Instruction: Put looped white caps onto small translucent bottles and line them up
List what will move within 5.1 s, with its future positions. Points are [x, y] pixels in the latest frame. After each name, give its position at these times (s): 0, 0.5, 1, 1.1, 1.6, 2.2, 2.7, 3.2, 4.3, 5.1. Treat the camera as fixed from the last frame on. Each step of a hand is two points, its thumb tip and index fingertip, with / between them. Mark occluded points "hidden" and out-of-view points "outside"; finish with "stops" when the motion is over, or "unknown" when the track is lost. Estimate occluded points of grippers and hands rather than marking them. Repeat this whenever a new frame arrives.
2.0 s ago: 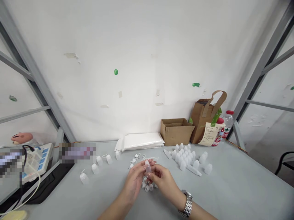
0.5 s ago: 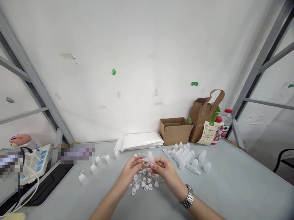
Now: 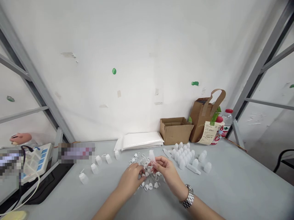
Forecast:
small translucent bottle: [152, 157] [148, 162] [148, 165] [148, 165] [146, 169] [149, 170] [147, 166] [149, 164] [149, 163] [148, 166]
left hand: [145, 177]/[146, 175] [145, 166]/[145, 168] [146, 162]/[147, 163] [145, 161]/[147, 160] [142, 159]/[141, 156] [143, 161]/[144, 161] [143, 159]/[143, 158] [143, 159]/[143, 158] [143, 159]/[142, 159] [141, 159]/[140, 154]
right hand: [152, 162]/[152, 163] [149, 167]/[147, 164] [147, 169]/[147, 166] [147, 169]/[147, 165] [146, 174]/[146, 172] [149, 175]/[149, 173] [150, 166]/[149, 167] [153, 157]/[148, 174] [149, 164]/[149, 164] [146, 169]/[149, 169]

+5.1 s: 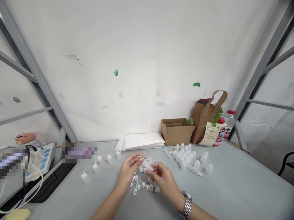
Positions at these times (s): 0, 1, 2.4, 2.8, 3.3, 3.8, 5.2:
small translucent bottle: [149, 167] [150, 161] [149, 167] [148, 168] [149, 169] [149, 167] [147, 166]
left hand: [143, 159]/[141, 154] [145, 163]/[146, 167] [137, 155]/[143, 157] [138, 155]/[142, 158] [140, 156]/[144, 160] [138, 154]/[143, 156] [140, 157]/[141, 157]
right hand: [147, 169]/[150, 170] [154, 161]/[154, 168] [150, 170]/[152, 175] [150, 171]/[152, 175] [150, 171]/[153, 176] [151, 170]/[153, 175] [149, 168]/[151, 174]

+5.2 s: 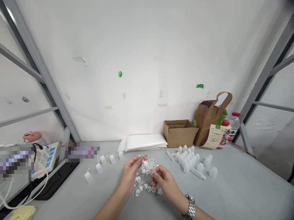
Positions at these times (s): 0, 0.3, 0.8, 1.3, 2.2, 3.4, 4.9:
small translucent bottle: [149, 167] [148, 164] [86, 178] hidden hidden [80, 187] [80, 187]
looped white cap: [145, 163] [145, 161] [87, 175] hidden hidden [77, 183] [77, 183]
small translucent bottle: [171, 156] [171, 156] [171, 156] [171, 156] [171, 156] [167, 156] [158, 161]
left hand: [142, 158]/[143, 158] [148, 163]/[148, 159] [87, 182]/[87, 181] [77, 185]/[77, 183] [80, 181]/[79, 179] [145, 180]/[141, 178] [143, 166]/[144, 165]
right hand: [151, 169]/[153, 176] [152, 168]/[151, 174] [149, 174]/[144, 173] [149, 175]/[145, 176] [149, 176]/[144, 177] [173, 161]/[169, 160] [159, 164]/[157, 159]

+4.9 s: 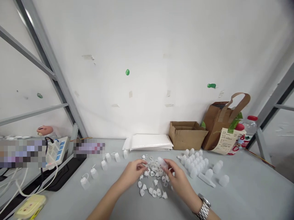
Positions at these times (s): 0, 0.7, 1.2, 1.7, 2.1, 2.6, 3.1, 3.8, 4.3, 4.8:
small translucent bottle: [163, 163] [155, 173] [153, 173] [153, 172] [155, 171] [156, 173] [156, 175] [157, 172] stops
white plastic loop strap: [147, 166] [147, 164] [145, 160] [150, 166] [151, 165] [153, 165] [152, 167] [154, 165] stops
left hand: [148, 167]/[148, 165] [146, 166]/[149, 163] [143, 161]/[147, 158] [148, 167]/[151, 167] [153, 166]/[155, 166] [153, 166]/[154, 165] [153, 166]/[151, 163] [153, 167]/[155, 165] [153, 169]/[158, 165] [154, 168]/[159, 166]
right hand: [164, 166]/[162, 161] [155, 177]/[154, 175] [153, 178]/[151, 176] [154, 177]/[153, 175] [156, 176]/[154, 173] [155, 177]/[154, 175] [154, 178]/[156, 177] [156, 176]/[157, 175] [157, 177]/[158, 177] [158, 177]/[158, 174]

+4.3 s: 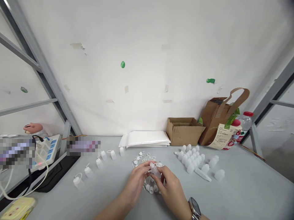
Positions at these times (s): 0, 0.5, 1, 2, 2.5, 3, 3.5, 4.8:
white plastic loop strap: [151, 164] [153, 163] [152, 164] [152, 162] [149, 165] [144, 167] [151, 159] [155, 152]
left hand: [151, 167]/[155, 162] [152, 165]/[157, 163] [152, 167]/[158, 167] [149, 162]/[156, 164] [152, 166]/[156, 158] [151, 167]/[157, 161] [149, 166]/[158, 162] [135, 165]/[138, 161]

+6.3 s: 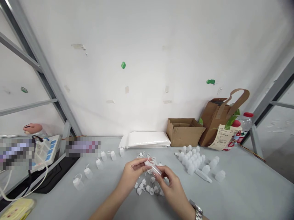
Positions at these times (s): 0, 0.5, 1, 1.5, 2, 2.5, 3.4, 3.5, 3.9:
small translucent bottle: [155, 169] [154, 172] [153, 172] [153, 170] [155, 169] [152, 169] [152, 171] [153, 171] [151, 174]
looped white cap: [148, 163] [148, 166] [147, 165] [148, 164] [149, 164] [148, 163] [148, 166] [148, 166] [145, 169]
left hand: [151, 166]/[150, 159] [149, 162]/[151, 160] [149, 163]/[152, 161] [149, 163]/[151, 160] [149, 163]/[152, 161] [148, 161]/[150, 162] [148, 163]/[147, 160] [148, 163]/[148, 160] [149, 165]/[150, 166]
right hand: [156, 173]/[153, 171] [156, 178]/[153, 170] [158, 169]/[151, 179] [157, 169]/[153, 179] [159, 165]/[155, 183] [159, 166]/[154, 182] [155, 171]/[152, 182] [158, 169]/[152, 182] [152, 174]/[153, 181]

